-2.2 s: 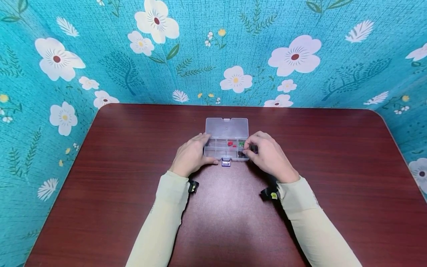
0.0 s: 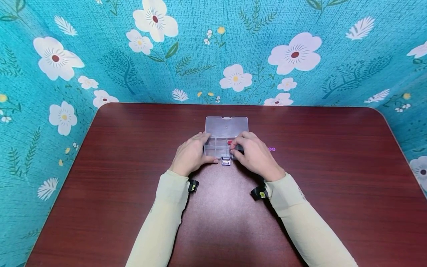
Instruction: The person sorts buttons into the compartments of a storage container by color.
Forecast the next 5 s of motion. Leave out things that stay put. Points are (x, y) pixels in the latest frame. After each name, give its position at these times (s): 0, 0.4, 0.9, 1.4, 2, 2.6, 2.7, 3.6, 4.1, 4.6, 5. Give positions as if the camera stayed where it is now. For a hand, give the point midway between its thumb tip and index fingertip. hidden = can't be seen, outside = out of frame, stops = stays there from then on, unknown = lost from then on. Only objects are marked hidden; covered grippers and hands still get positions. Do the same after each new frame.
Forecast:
right hand: (236, 150) (238, 150) (242, 149) (248, 147) (260, 142) (271, 140) (272, 141) (276, 148) (278, 149) stops

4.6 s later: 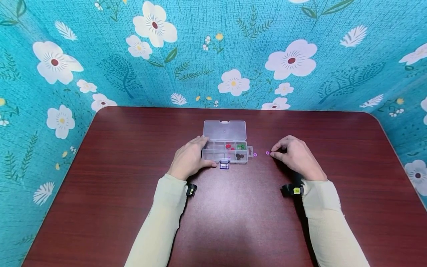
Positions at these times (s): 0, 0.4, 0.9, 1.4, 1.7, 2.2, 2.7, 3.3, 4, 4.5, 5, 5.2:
small purple button: (272, 154) (271, 152) (269, 151) (267, 149) (264, 148) (254, 148) (245, 148) (235, 151) (228, 153) (227, 154) stops
right hand: (277, 154) (277, 152) (275, 151) (273, 149) (269, 148) (258, 147) (250, 149) (240, 151) (232, 154) (232, 154) (234, 153) (236, 152)

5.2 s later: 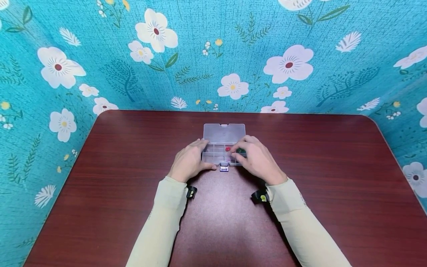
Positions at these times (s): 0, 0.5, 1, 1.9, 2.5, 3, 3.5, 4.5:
right hand: (236, 154) (243, 151) (250, 150) (265, 148) (271, 152) (271, 154) (272, 156) (274, 157)

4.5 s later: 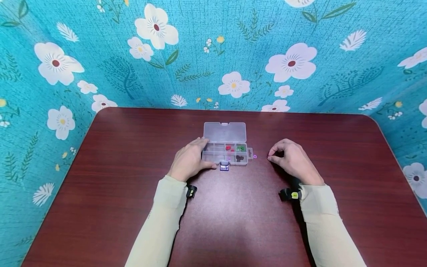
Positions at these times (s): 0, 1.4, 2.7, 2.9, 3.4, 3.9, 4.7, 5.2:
small purple button: (269, 157) (255, 153) (232, 155) (232, 155) (231, 156) hidden hidden hidden
right hand: (274, 157) (261, 153) (236, 155) (236, 155) (236, 157) (235, 156) (252, 148) (259, 146)

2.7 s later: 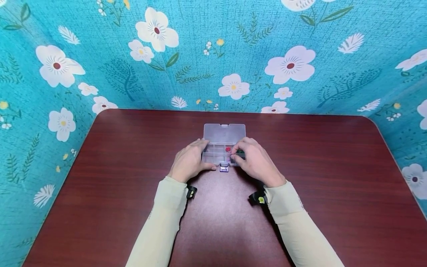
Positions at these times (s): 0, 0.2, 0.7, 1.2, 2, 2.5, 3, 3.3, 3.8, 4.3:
right hand: (236, 156) (236, 157) (236, 158) (235, 158) (252, 149) (259, 147) (260, 153) (260, 156) stops

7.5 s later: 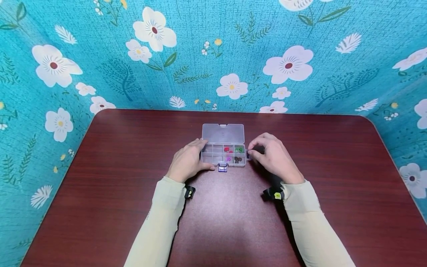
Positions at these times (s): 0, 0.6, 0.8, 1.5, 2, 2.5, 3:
small purple button: (249, 151) (243, 152) (241, 153) (234, 156) (232, 157) (231, 158) hidden
right hand: (254, 151) (247, 153) (244, 154) (238, 157) stops

